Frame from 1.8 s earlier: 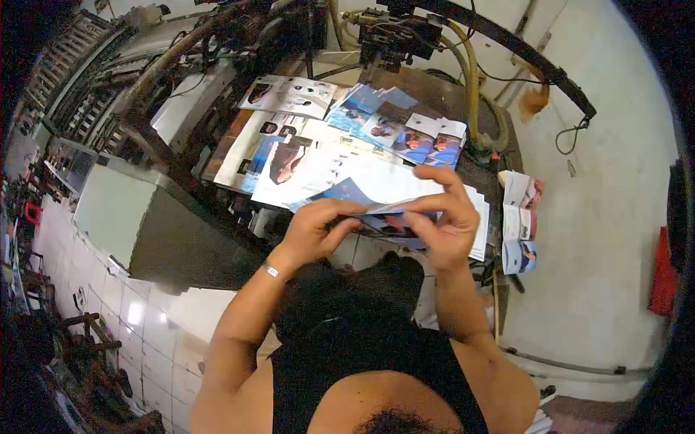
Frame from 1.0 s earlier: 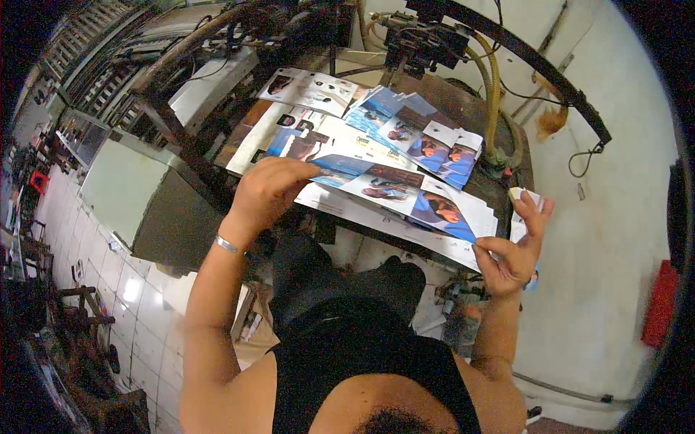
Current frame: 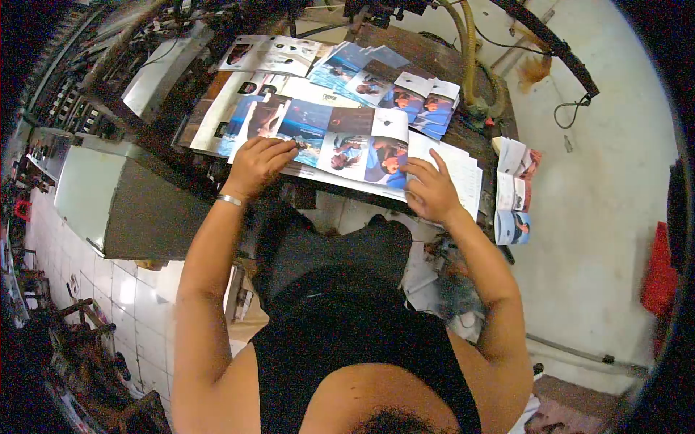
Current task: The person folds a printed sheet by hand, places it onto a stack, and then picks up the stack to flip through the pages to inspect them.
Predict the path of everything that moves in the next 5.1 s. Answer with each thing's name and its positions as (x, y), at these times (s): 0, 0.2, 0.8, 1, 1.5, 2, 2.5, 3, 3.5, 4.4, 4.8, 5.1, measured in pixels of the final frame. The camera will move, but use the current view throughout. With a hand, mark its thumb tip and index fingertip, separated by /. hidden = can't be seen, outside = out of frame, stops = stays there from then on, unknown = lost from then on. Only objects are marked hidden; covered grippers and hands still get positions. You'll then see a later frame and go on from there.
left hand: (284, 159)/(294, 150) (283, 159)/(294, 149) (280, 159)/(288, 143) (269, 161)/(276, 130) (261, 155)/(270, 140) (274, 152)/(270, 144) (273, 154)/(270, 143) (275, 153)/(270, 144) (273, 153)/(270, 144) (274, 153)/(290, 137) (272, 153)/(288, 141) (278, 146)/(289, 138)
right hand: (410, 192)/(412, 190) (405, 184)/(406, 176) (396, 186)/(387, 157) (399, 186)/(382, 154) stops

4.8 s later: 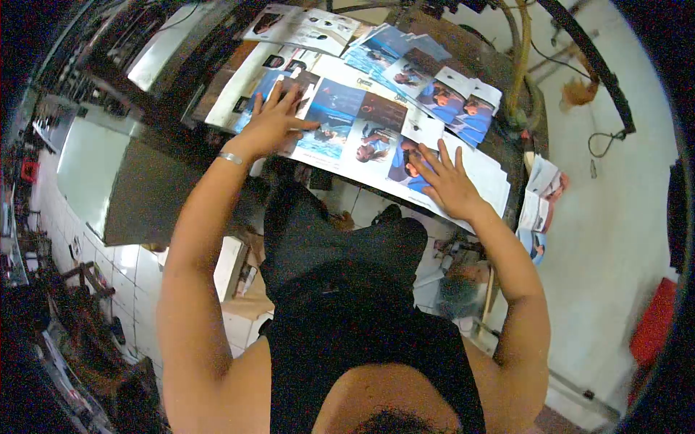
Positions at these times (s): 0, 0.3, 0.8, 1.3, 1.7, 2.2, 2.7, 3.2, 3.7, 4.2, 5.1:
printed brochure sheet with blue photos: (369, 127) (376, 131) (371, 120) (371, 124) (378, 129) (380, 129) (373, 124) (388, 126) (255, 157) stops
left hand: (295, 137)/(314, 126) (303, 131)/(316, 123) (409, 173)/(421, 153) (404, 177)/(424, 151) (402, 180)/(421, 169) (402, 176)/(423, 174) (420, 177)/(426, 169) (422, 166)/(424, 161) (99, 337)/(90, 321) unknown
right hand: (425, 190)/(413, 157) (424, 191)/(413, 158) (424, 192)/(415, 163) (423, 192)/(415, 167) (431, 212)/(429, 193) (440, 175)/(444, 154) (436, 159)/(443, 142) (434, 200)/(436, 179) (138, 373)/(132, 368) outside (170, 382)/(167, 377)

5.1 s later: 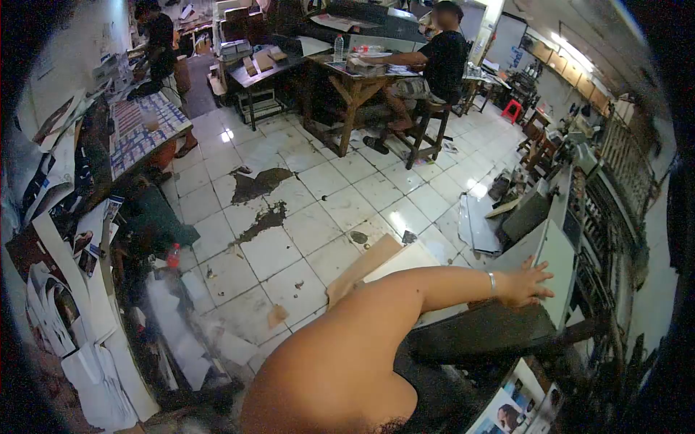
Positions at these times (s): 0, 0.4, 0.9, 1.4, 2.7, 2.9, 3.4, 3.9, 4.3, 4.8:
left hand: (536, 306)/(551, 296) (536, 305)/(549, 295) (532, 314)/(550, 297) (530, 317)/(551, 295) outside outside outside outside outside outside/(526, 433)
right hand: (489, 325)/(491, 323) (479, 344)/(483, 340) (503, 375)/(509, 375) outside outside outside outside outside outside outside

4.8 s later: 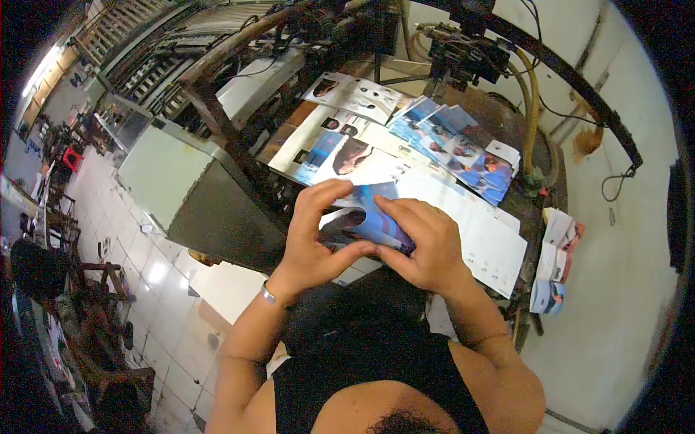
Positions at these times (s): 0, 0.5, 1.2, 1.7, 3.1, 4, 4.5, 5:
printed brochure sheet with blue photos and white reverse: (367, 215) (350, 223) (339, 228) (339, 231) (336, 233) (380, 244) (391, 243) (390, 241)
left hand: (367, 242)/(351, 193) (351, 241)/(345, 229) (359, 247)/(355, 234) (361, 248)/(357, 237) (360, 248)/(358, 239) (334, 246)/(328, 224) (323, 241)/(328, 223) (312, 240)/(328, 221)
right hand: (377, 253)/(382, 199) (360, 250)/(365, 210) (359, 241)/(362, 224) (359, 238)/(362, 226) (358, 238)/(360, 231) (444, 190)/(444, 185) (487, 181)/(487, 175) (493, 188)/(496, 183)

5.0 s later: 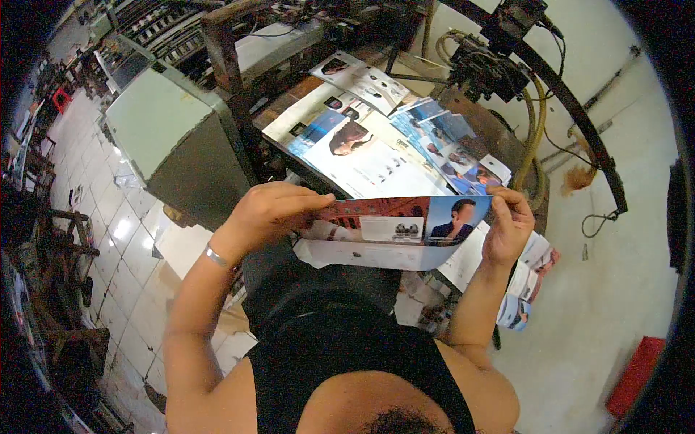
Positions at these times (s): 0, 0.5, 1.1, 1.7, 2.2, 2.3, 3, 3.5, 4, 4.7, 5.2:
printed brochure sheet with blue photos and white reverse: (389, 229) (409, 200) (418, 172) (407, 189) (404, 188) (402, 187) (400, 185) (397, 183) stops
left hand: (305, 214)/(328, 198) (320, 168)/(331, 156) (350, 188)/(360, 180) (342, 196)/(352, 193) (338, 196)/(345, 194) (338, 196)/(344, 194) (343, 195)/(345, 192) (334, 189)/(344, 168) (332, 186)/(339, 171) stops
right hand: (493, 198)/(496, 194) (497, 223)/(502, 221) (460, 244)/(465, 244) (436, 242)/(435, 212) (426, 249)/(430, 212) (426, 249)/(429, 211) (428, 246)/(421, 216) (427, 248)/(418, 216) unknown

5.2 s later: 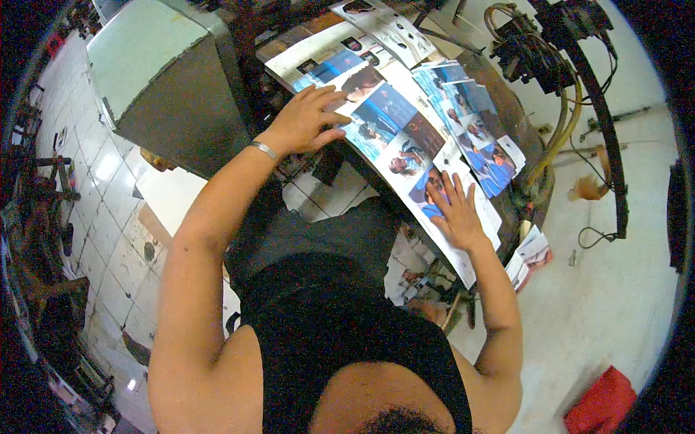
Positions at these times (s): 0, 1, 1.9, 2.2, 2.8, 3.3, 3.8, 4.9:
printed brochure sheet with blue photos and white reverse: (408, 145) (406, 143) (406, 151) (407, 152) (405, 152) (404, 150) (409, 148) (483, 135)
left hand: (340, 131)/(346, 119) (420, 196)/(434, 183) (424, 197)/(439, 198) (424, 196)/(440, 201) (429, 196)/(444, 209) (423, 193)/(444, 199) (426, 195)/(453, 190) (389, 185)/(407, 168)
right hand: (431, 220)/(429, 184) (432, 221)/(430, 191) (430, 236)/(434, 214) (432, 240)/(441, 218) (460, 196)/(467, 182) (454, 200)/(471, 178) (432, 217)/(458, 203) (501, 210)/(518, 204)

